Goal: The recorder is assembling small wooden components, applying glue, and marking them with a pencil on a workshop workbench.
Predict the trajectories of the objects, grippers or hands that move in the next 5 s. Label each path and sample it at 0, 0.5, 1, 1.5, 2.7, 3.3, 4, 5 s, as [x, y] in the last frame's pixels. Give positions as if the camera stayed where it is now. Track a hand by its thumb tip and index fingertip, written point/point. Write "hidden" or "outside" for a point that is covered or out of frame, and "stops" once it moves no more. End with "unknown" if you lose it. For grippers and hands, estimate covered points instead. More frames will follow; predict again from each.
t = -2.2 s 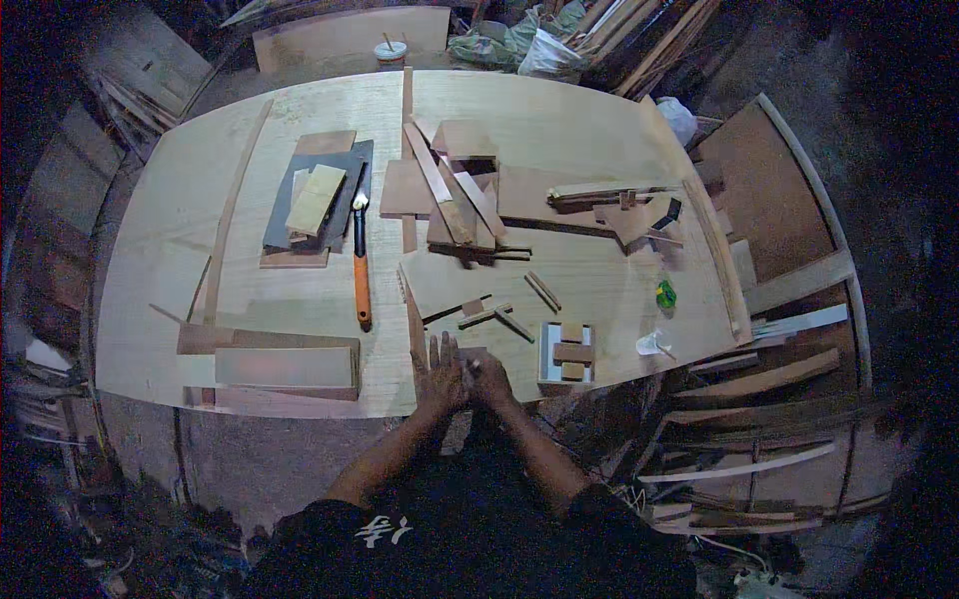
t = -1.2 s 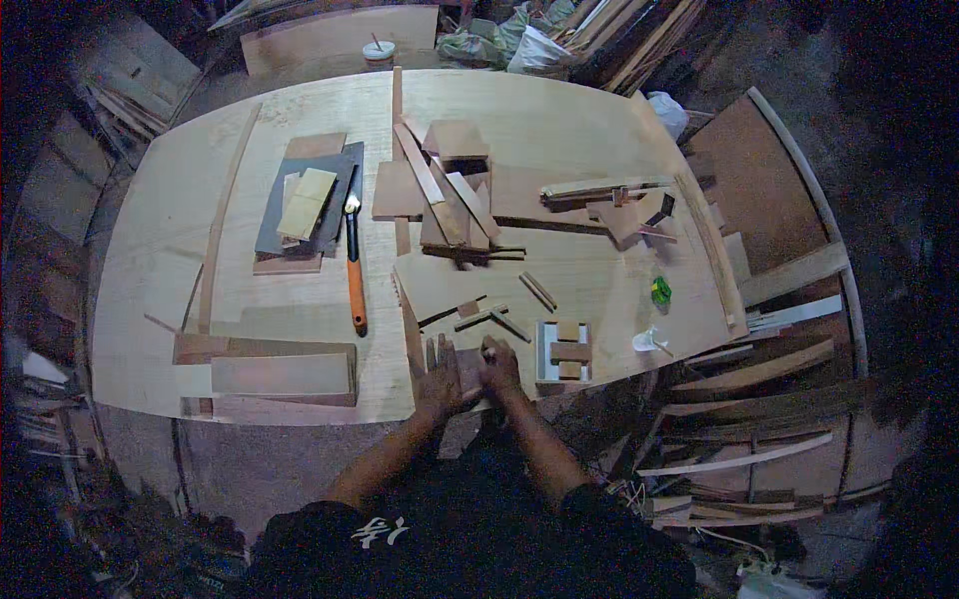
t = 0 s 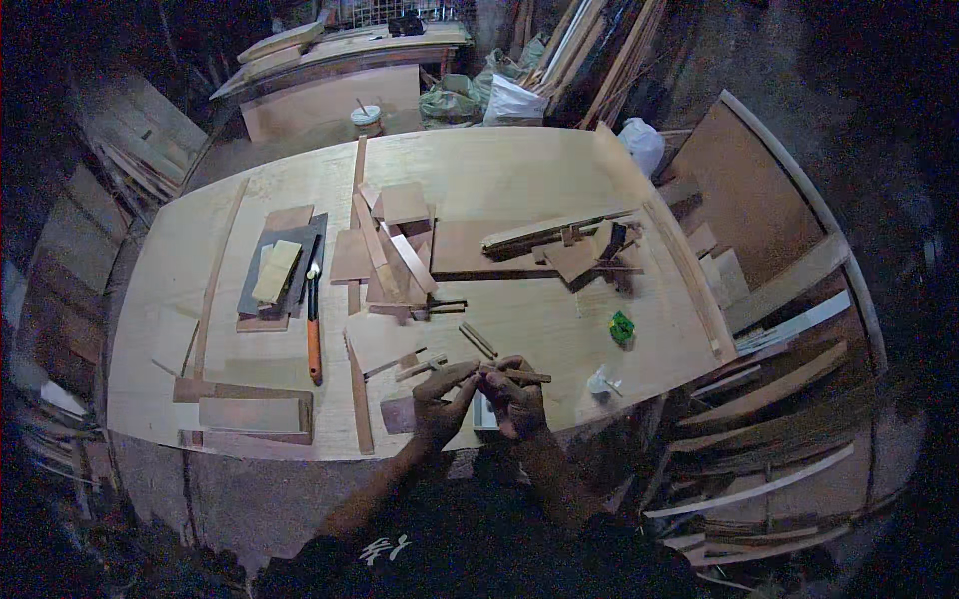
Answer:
short wooden stick: [521, 376] [530, 371] [504, 358] [490, 364] hidden hidden hidden hidden
left hand: [477, 382]/[475, 367] [488, 390]/[483, 367] [466, 409]/[460, 395] unknown

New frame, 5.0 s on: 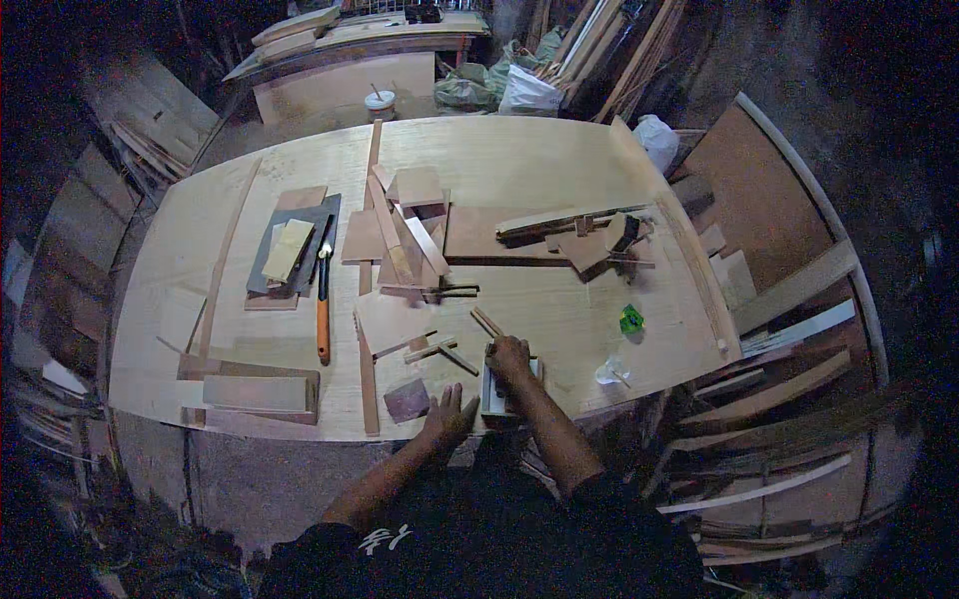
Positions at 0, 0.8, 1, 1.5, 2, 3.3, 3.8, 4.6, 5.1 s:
short wooden stick: hidden hidden hidden [445, 379] [420, 378] [483, 347] [490, 356] [480, 354] [477, 355]
short wooden stick: [458, 361] [458, 361] [458, 361] [458, 361] [457, 358] [553, 362] stops
left hand: [469, 420]/[477, 397] [469, 420]/[478, 398] [470, 422]/[477, 398] [457, 397]/[453, 376] [425, 386]/[424, 390] [485, 357]/[485, 351] [485, 361]/[488, 352] [482, 363]/[481, 353] [485, 363]/[482, 356]
right hand: [488, 359]/[498, 350] [486, 361]/[497, 349] [489, 357]/[499, 348] [459, 388]/[463, 381] [469, 369]/[473, 361] [538, 369]/[543, 362] stops

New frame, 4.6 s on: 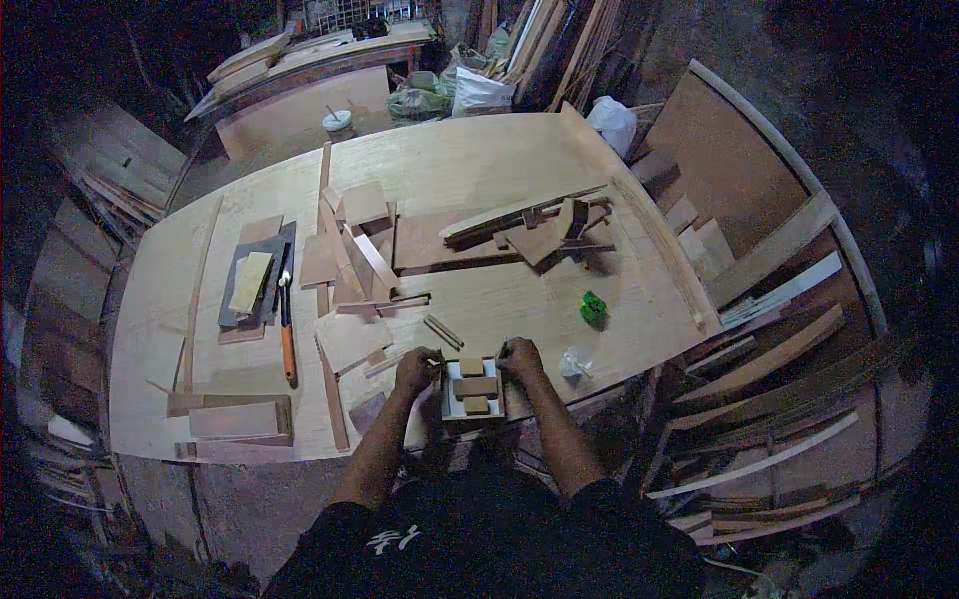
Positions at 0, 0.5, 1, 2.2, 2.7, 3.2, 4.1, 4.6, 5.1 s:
short wooden stick: [435, 361] [430, 363] [431, 414] [430, 413] [432, 416] [424, 373] [430, 352] stops
short wooden stick: [502, 352] [501, 356] [506, 405] [502, 412] [502, 411] [502, 356] stops
left hand: [438, 369]/[436, 360] [439, 370]/[436, 363] [438, 423]/[439, 412] [433, 425]/[438, 418] [437, 426]/[439, 416] [434, 377]/[434, 372] [438, 364]/[426, 360] stops
right hand: [496, 365]/[506, 357] [494, 369]/[506, 362] [501, 415]/[509, 406] [505, 419]/[500, 408] [502, 420]/[499, 409] [503, 369]/[505, 363] [496, 359]/[498, 352] stops

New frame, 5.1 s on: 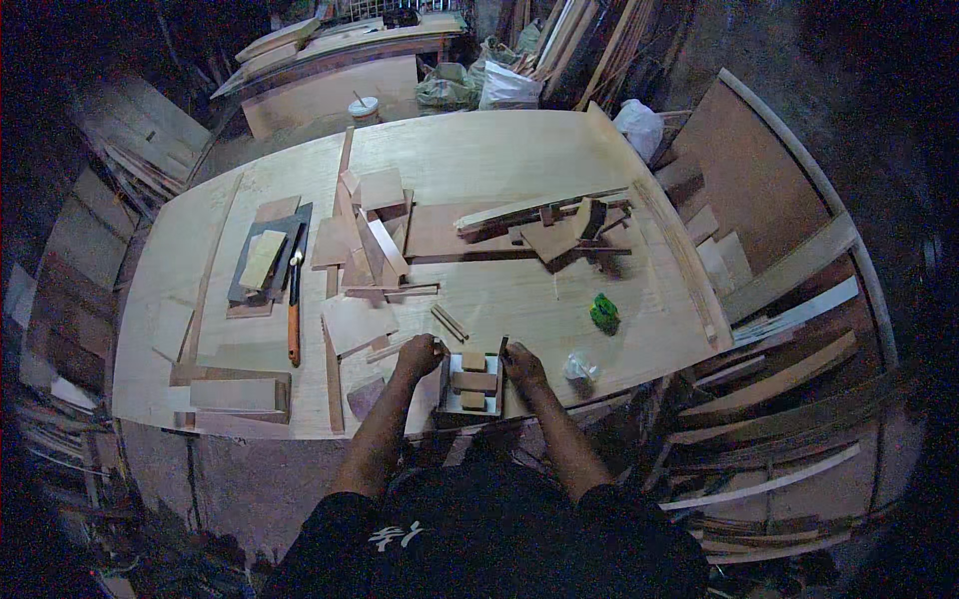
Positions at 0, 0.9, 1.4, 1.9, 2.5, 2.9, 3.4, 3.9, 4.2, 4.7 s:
short wooden stick: [436, 340] [429, 342] [427, 340] [415, 376] [394, 372] [396, 385] [392, 415] hidden hidden hidden
short wooden stick: [505, 347] [499, 353] [509, 351] [486, 326] [474, 335] [477, 336] [470, 332] [485, 326] stops
left hand: [444, 353]/[433, 350] [442, 353]/[433, 350] [432, 357]/[428, 353] [407, 392]/[399, 390] [371, 377]/[373, 378] [369, 374]/[373, 377] [380, 380]/[386, 382] [422, 378]/[427, 384] [548, 387]/[540, 355] [568, 378]/[567, 353]
right hand: [502, 358]/[504, 352] [503, 361]/[505, 358] [502, 358]/[505, 355] [505, 344]/[513, 343] [494, 346]/[501, 344] [498, 349]/[504, 347] [492, 345]/[500, 340] [572, 405]/[579, 403] [585, 378]/[594, 367] [589, 360]/[597, 361]

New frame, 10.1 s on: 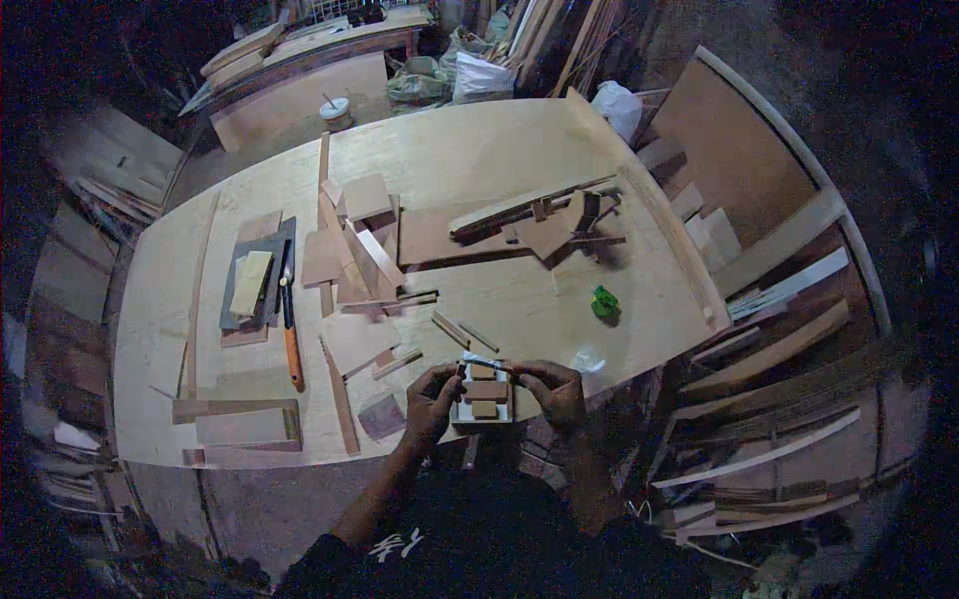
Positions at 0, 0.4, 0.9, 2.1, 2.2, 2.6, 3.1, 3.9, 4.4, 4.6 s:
short wooden stick: [462, 370] [464, 374] [465, 375] [467, 380] [467, 379] [469, 378] [471, 382] [467, 403] [490, 387] [511, 384]
thin glue applicator stick: [487, 362] [489, 366] [492, 372] [498, 368] [499, 369] [501, 374] [515, 371] [601, 356] [607, 369] [607, 369]
left hand: [458, 379]/[460, 375] [460, 383]/[463, 377] [459, 387]/[462, 380] [464, 388]/[467, 382] [464, 388]/[466, 382] [466, 387]/[469, 381] [468, 390]/[469, 383] [465, 398]/[458, 389] [474, 378]/[471, 379] [481, 372]/[478, 365]
right hand: [525, 379]/[517, 368] [527, 386]/[521, 376] [525, 393]/[520, 381] [533, 389]/[528, 379] [533, 389]/[529, 379] [536, 393]/[531, 382] [550, 390]/[547, 379] [608, 362]/[613, 355] [537, 379]/[543, 358] [510, 392]/[518, 368]

